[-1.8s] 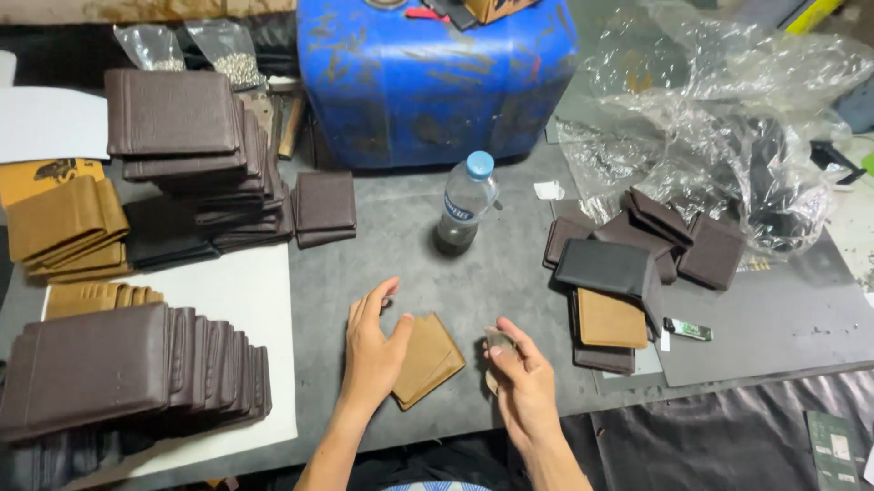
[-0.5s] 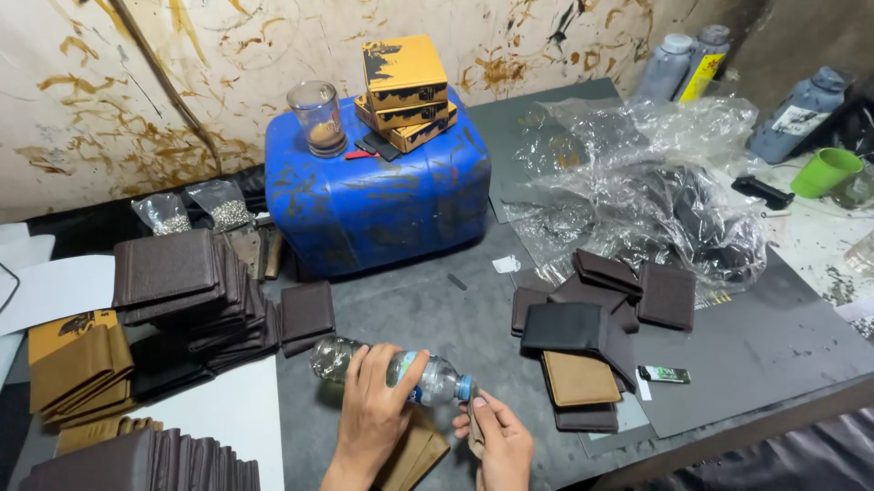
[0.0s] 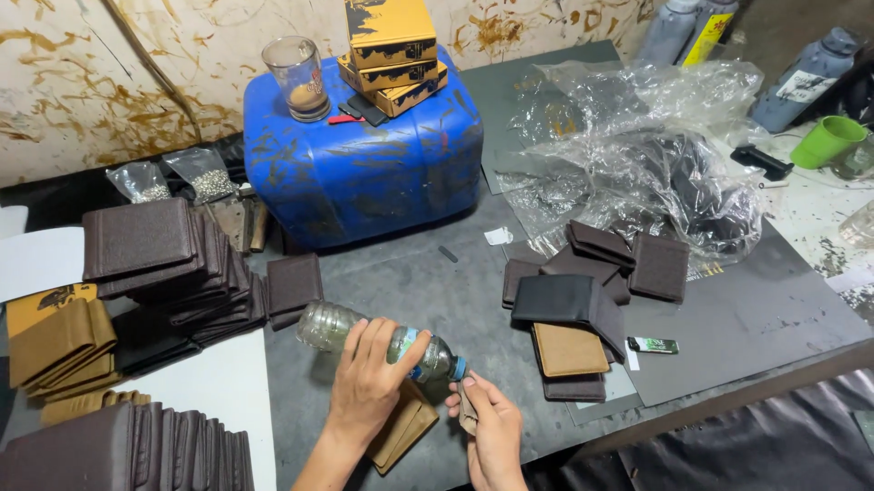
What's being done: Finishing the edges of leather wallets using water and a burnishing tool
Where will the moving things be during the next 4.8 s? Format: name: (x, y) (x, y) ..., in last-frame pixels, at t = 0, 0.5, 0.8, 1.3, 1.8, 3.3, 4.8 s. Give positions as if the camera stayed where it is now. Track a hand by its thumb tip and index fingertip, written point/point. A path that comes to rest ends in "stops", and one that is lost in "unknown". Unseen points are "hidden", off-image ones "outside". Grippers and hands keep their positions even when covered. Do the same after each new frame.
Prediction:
clear water bottle with blue cap: (382, 345) (402, 305) (396, 253) (410, 253) stops
small folded gray burnishing pad: (467, 404) (482, 386) (475, 395) (443, 412) (425, 404) (409, 399) (404, 433)
left hand: (385, 344)/(424, 334) (409, 327)/(389, 280) (421, 266)/(383, 232) (372, 386)/(359, 358) (399, 485)/(376, 408) (379, 438)/(373, 403) (368, 426)/(371, 403)
right hand: (467, 380)/(462, 370) (483, 375)/(473, 371) (474, 384)/(466, 378) (448, 408)/(444, 400) (432, 406)/(429, 391) (412, 417)/(401, 408) (422, 446)/(403, 431)

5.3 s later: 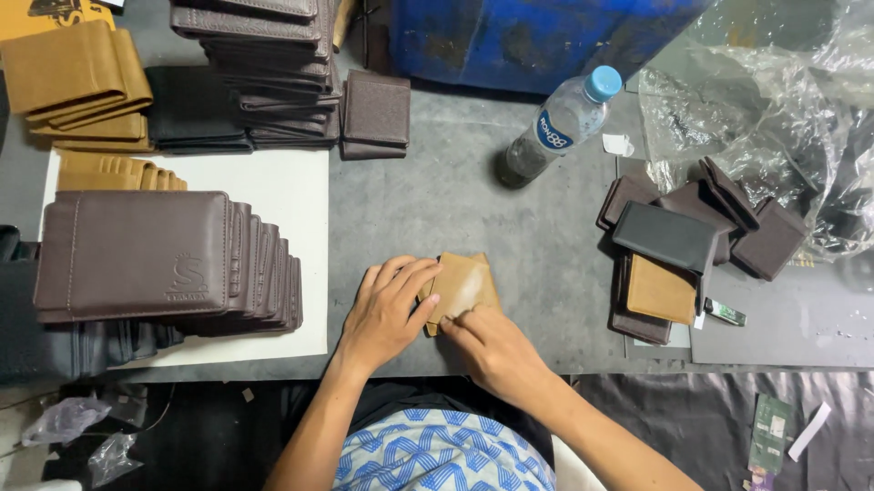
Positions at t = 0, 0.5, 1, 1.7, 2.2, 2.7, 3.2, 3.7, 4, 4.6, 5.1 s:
small folded gray burnishing pad: (448, 322) hidden hidden (447, 261) (444, 256) hidden hidden hidden hidden hidden hidden
left hand: (436, 298)/(443, 274) (437, 302)/(443, 275) (449, 332)/(432, 252) (450, 325)/(429, 244) (446, 323)/(428, 244) (456, 332)/(433, 248) (451, 333)/(447, 263) (445, 315)/(445, 264) (440, 311)/(447, 267) stops
right hand: (462, 328)/(448, 317) (469, 283)/(470, 281) (450, 289)/(455, 284) (454, 270)/(460, 271) (460, 271)/(452, 260) (444, 281)/(441, 264) (448, 335)/(431, 318) (476, 336)/(447, 319) (498, 297)/(486, 285) (494, 299)/(478, 286) (484, 322)/(472, 307)

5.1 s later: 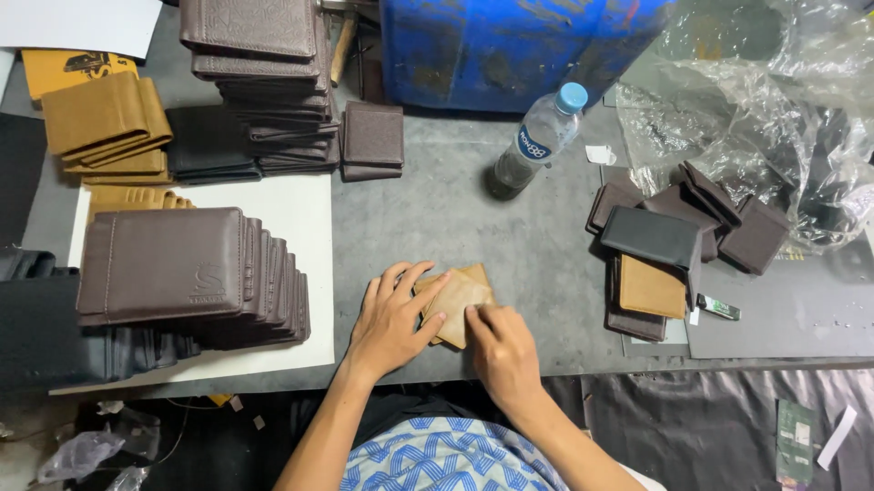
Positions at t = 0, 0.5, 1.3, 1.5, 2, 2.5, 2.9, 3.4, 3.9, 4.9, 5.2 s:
tan leather card holder: (453, 308) (447, 309) (460, 308) (464, 305) (463, 288) (463, 303) stops
small folded gray burnishing pad: hidden hidden (513, 318) (529, 336) (520, 326) (486, 295) (463, 316) (473, 325) (471, 316) (462, 317) (476, 270)
left hand: (441, 315)/(448, 276) (438, 317)/(447, 281) (456, 323)/(454, 291) (470, 329)/(460, 288) (449, 298)/(449, 303) (447, 303)/(452, 312) (448, 292)/(441, 268) stops
right hand: (483, 324)/(470, 310) (486, 298)/(469, 289) (525, 323)/(510, 310) (535, 341)/(524, 334) (527, 330)/(515, 318) (496, 300)/(491, 287) (473, 331)/(459, 319) (495, 333)/(469, 325) (481, 324)/(469, 314) (461, 322)/(463, 321) (478, 279)/(483, 280)

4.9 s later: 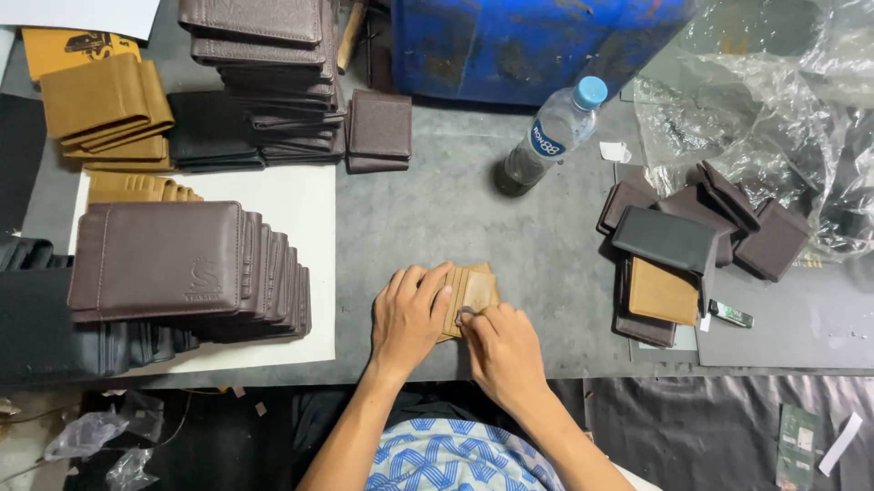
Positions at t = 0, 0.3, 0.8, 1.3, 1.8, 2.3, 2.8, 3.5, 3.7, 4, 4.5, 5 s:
tan leather card holder: (464, 301) (462, 301) (468, 308) (470, 306) (465, 300) (453, 301) (450, 303) (465, 299) (466, 305) (470, 308) (440, 288) (440, 295)
small folded gray burnishing pad: (467, 316) (483, 268) (488, 304) (475, 336) hidden hidden hidden hidden (447, 361) (481, 360) (501, 342) (490, 317)
left hand: (448, 290)/(451, 270) (448, 289)/(450, 271) (457, 296)/(452, 276) (456, 295)/(452, 279) (443, 290)/(450, 280) (441, 290)/(449, 279) (440, 288)/(448, 278) (428, 288)/(440, 270) (428, 290)/(442, 269) (475, 308)/(475, 268) (419, 271)/(403, 264) (409, 301)/(400, 295)
right hand: (466, 322)/(468, 321) (484, 278)/(489, 279) (492, 315)/(491, 310) (477, 335)/(480, 335) (466, 311)/(469, 310) (466, 302)/(473, 304) (468, 289)/(470, 285) (461, 328)/(454, 330) (455, 367)/(454, 368) (490, 364)/(483, 360) (508, 337)/(502, 330) (499, 320)/(492, 315)

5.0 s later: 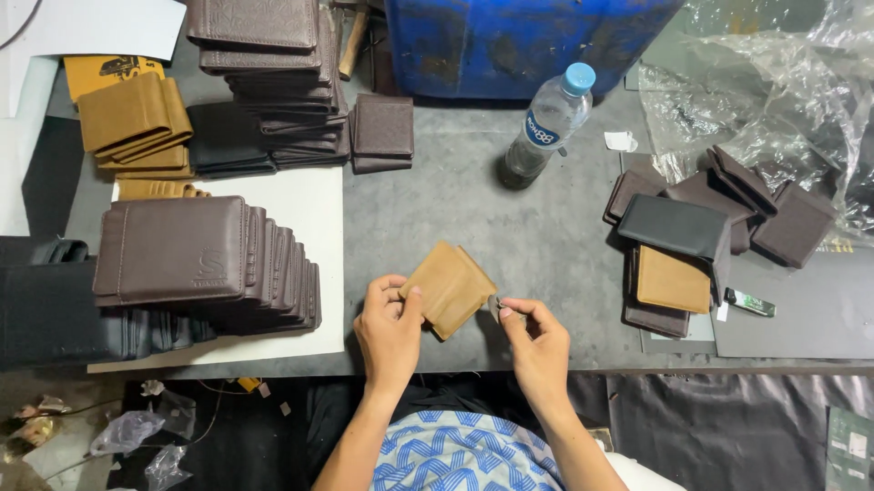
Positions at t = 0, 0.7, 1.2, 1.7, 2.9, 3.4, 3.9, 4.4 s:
small folded gray burnishing pad: (497, 308) (478, 270) (483, 257) hidden (471, 264) (455, 313) (452, 315) (449, 357)
left hand: (416, 293)/(407, 287) (448, 290)/(459, 263) (446, 288)/(458, 264) (445, 287)/(458, 264) (443, 289)/(459, 267) (439, 287)/(456, 266) (438, 286)/(450, 255) (440, 287)/(435, 259)
right hand: (505, 311)/(499, 307) (482, 276)/(479, 271) (488, 267)/(488, 265) (472, 298)/(468, 294) (474, 272)/(475, 270) (462, 311)/(459, 309) (458, 309)/(462, 310) (461, 352)/(462, 354)

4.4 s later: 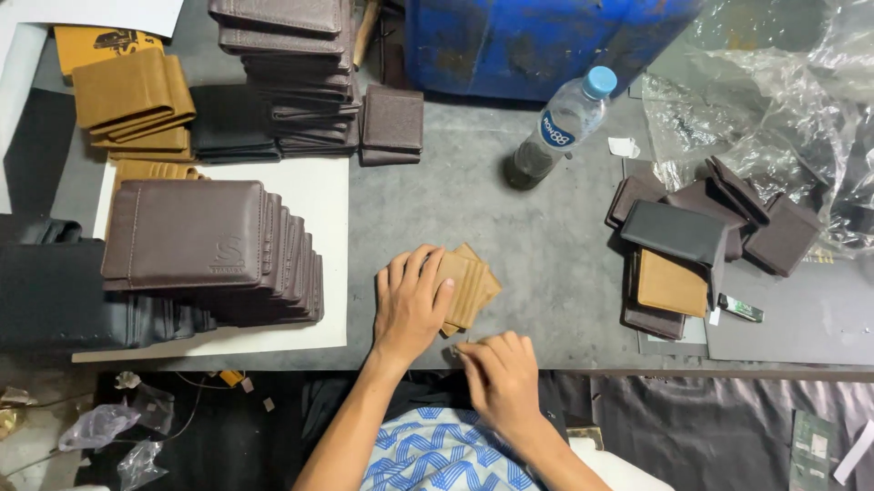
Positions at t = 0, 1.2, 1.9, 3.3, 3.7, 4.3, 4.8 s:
tan leather card holder: (457, 288) (482, 302) (482, 315) (499, 320) (501, 323) (497, 316) (494, 313)
small folded gray burnishing pad: (456, 352) hidden hidden hidden (532, 335) (531, 328) (543, 314)
left hand: (448, 282)/(443, 254) (466, 270)/(459, 298) (458, 276)/(449, 311) (493, 332)/(477, 267) (493, 334)/(492, 271) (488, 330)/(481, 274) (490, 327)/(483, 274)
right hand: (468, 347)/(469, 350) (501, 320)/(495, 325) (497, 323)/(493, 335) (511, 329)/(509, 342) (499, 321)/(501, 328) (502, 321)/(513, 311) (519, 304)/(519, 301)

